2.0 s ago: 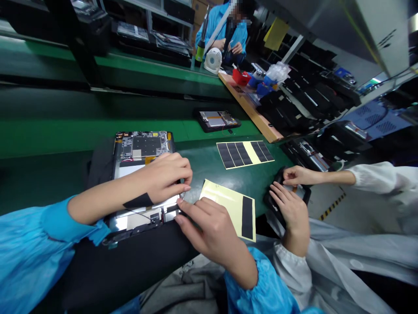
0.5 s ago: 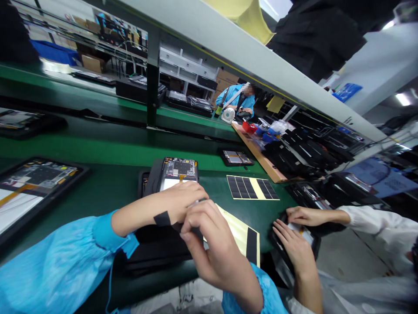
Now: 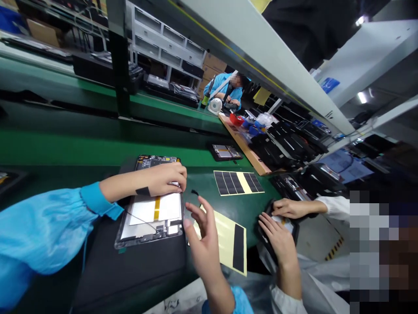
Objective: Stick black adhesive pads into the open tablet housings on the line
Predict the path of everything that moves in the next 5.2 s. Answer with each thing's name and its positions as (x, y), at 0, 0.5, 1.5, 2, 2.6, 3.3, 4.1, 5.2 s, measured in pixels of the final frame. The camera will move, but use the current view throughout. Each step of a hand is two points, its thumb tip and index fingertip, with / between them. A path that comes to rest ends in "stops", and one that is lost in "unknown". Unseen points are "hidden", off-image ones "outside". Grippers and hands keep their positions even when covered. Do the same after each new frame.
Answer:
black adhesive pad: (195, 193) (191, 194) (185, 200) (183, 199) (183, 200) (182, 198) (181, 198) (180, 186)
left hand: (183, 190)/(180, 193) (178, 178)/(179, 188) (177, 188)/(178, 197) (181, 191)/(179, 195) (175, 189)/(179, 200) (178, 183)/(179, 196) (174, 185)/(176, 192) (175, 180)/(177, 190)
right hand: (188, 219)/(198, 198) (186, 221)/(193, 201) (184, 222)/(189, 202) (185, 218)/(188, 202) (183, 221)/(188, 201) (185, 216)/(189, 201) (186, 214)/(189, 201) (180, 188)/(183, 188)

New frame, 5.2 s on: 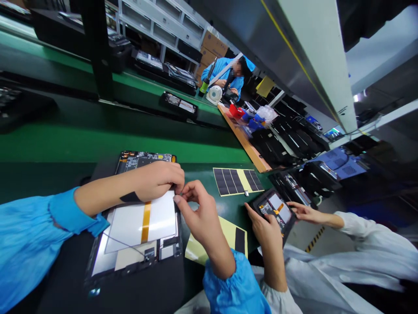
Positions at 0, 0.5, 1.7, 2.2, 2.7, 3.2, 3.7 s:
open tablet in black foam tray: (140, 214) (140, 214) hidden hidden (200, 101) (194, 109) (194, 109)
open tablet in black foam tray: hidden hidden (127, 198) (127, 198) (127, 198) (104, 288) hidden
black adhesive pad: (130, 198) (130, 194) hidden hidden (39, 237) outside hidden
right hand: (176, 195)/(179, 195) (167, 233)/(171, 199) unknown

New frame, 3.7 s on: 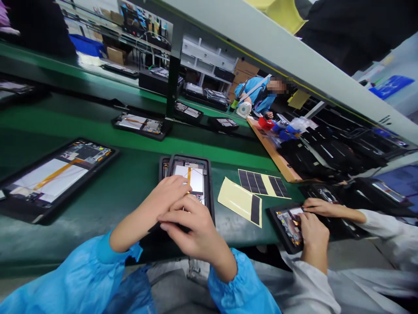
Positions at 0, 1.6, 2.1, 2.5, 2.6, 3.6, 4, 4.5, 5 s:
open tablet in black foam tray: (189, 188) (186, 212) (197, 266) (193, 193) (191, 194) (183, 202) (183, 197) stops
black adhesive pad: hidden hidden hidden (101, 186) (111, 191) hidden hidden hidden hidden
right hand: (159, 224)/(151, 224) (199, 262)/(183, 226) (204, 253)/(193, 255) (211, 229)/(200, 215) (207, 224)/(197, 210) unknown

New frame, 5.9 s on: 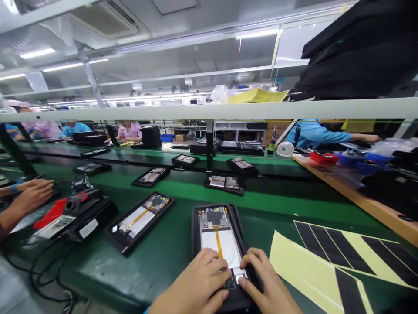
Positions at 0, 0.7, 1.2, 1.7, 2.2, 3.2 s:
left hand: (227, 297)/(235, 281) (229, 289)/(239, 278) (227, 291)/(233, 285) (233, 279)/(236, 291) (242, 279)/(239, 281) (225, 271)/(233, 278)
right hand: (245, 278)/(241, 271) (244, 278)/(234, 272) (242, 276)/(236, 277) (247, 270)/(240, 268) (208, 296)/(199, 302) (248, 273)/(250, 283)

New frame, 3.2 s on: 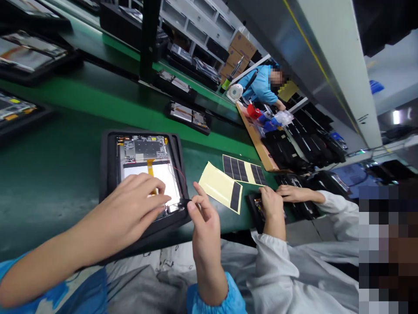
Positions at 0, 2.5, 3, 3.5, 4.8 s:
left hand: (162, 204)/(171, 205) (164, 207)/(162, 222) (164, 205)/(174, 218) (174, 188)/(185, 197) (180, 178)/(174, 185)
right hand: (189, 201)/(187, 206) (184, 199)/(182, 201) (181, 195)/(184, 191) (194, 198)/(186, 196) (186, 205)/(182, 191)

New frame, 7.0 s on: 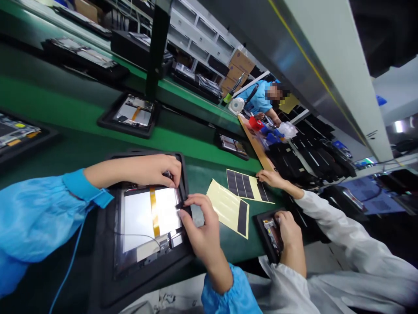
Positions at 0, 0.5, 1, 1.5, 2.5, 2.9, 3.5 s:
black adhesive pad: (181, 206) (182, 200) (184, 211) (187, 212) (181, 203) stops
left hand: (177, 184)/(173, 190) (174, 191)/(178, 201) (177, 189)/(176, 199) (181, 204)/(175, 210) (170, 191)/(175, 207) (175, 195)/(176, 209) (173, 189)/(172, 202)
right hand: (185, 210)/(184, 207) (185, 209)/(184, 203) (185, 227)/(192, 211) (189, 228)/(198, 214) (181, 227)/(182, 208) (181, 226)/(183, 207) (185, 218)/(183, 206)

